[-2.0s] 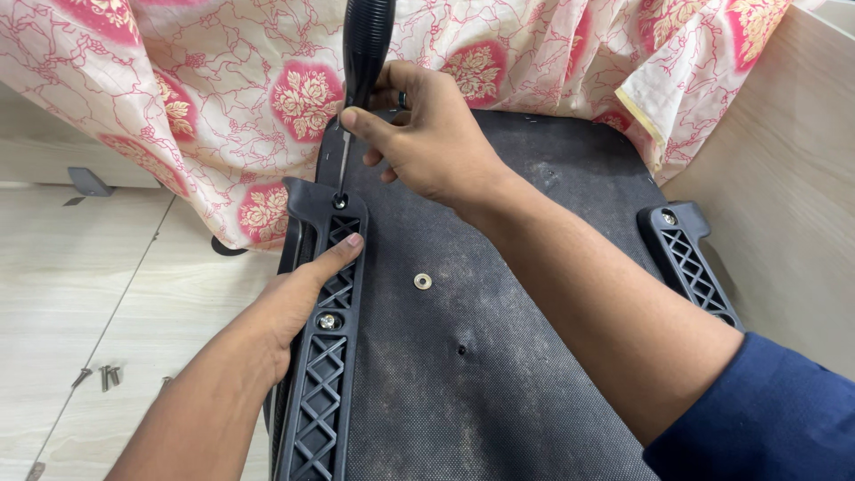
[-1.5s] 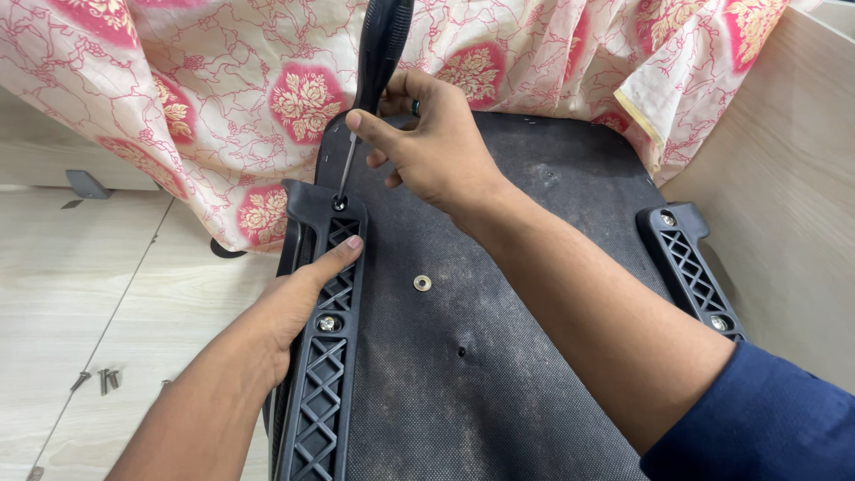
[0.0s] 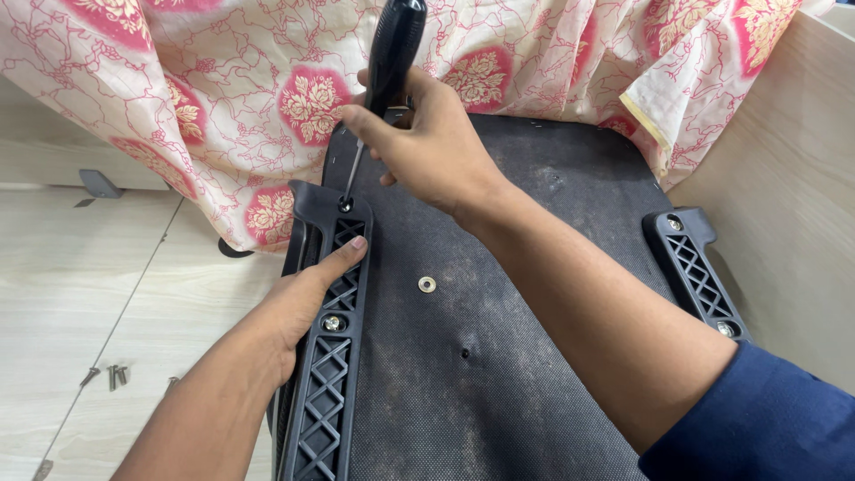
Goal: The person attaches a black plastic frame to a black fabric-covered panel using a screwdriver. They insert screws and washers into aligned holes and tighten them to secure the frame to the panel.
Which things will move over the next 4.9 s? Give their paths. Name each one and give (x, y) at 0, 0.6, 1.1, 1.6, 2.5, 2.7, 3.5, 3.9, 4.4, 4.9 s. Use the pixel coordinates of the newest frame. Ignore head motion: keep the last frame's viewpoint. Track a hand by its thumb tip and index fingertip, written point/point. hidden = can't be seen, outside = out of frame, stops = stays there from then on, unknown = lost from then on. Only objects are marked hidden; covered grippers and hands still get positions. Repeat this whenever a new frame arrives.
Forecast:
black-handled screwdriver: (387, 71) (393, 71) (396, 72) (393, 73) (361, 71) (371, 68) (361, 71) (388, 78) (361, 100) (379, 76)
right hand: (353, 119)/(364, 91) (366, 116)/(364, 98) (375, 119)/(366, 81) (371, 119)/(368, 101) (346, 119)/(348, 97) (346, 127)/(359, 112) (341, 128)/(358, 116) (359, 122)/(352, 91) (328, 148)/(351, 125) (359, 130)/(344, 89)

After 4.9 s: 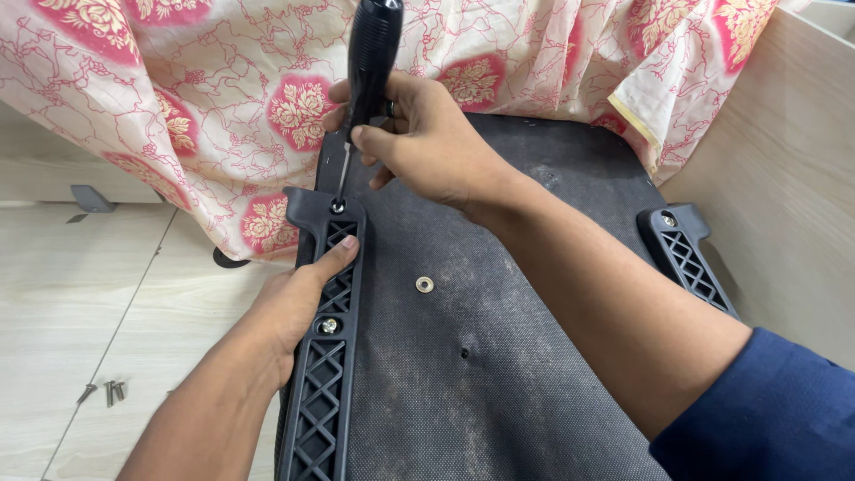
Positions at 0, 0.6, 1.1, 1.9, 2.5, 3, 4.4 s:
black-handled screwdriver: (369, 77) (381, 80) (391, 74) (371, 70) (376, 72) (387, 72) (350, 74)
left hand: (356, 236)/(364, 274) (344, 217)/(359, 263) (344, 221)/(358, 250) (350, 217)/(365, 253) (351, 218)/(367, 251) stops
right hand: (349, 132)/(334, 92) (338, 129)/(357, 126) (350, 118)/(364, 106) (350, 119)/(370, 107) (345, 114)/(362, 95) (352, 123)/(358, 89) (328, 120)/(343, 105)

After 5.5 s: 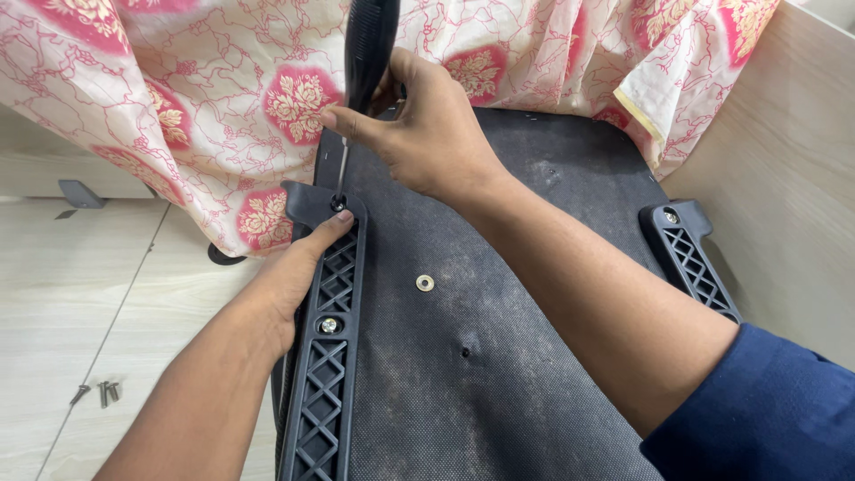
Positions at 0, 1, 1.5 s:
black-handled screwdriver: (365, 67) (349, 59) (367, 72)
right hand: (322, 114)/(351, 93) (321, 100)/(344, 75) (327, 110)/(339, 108)

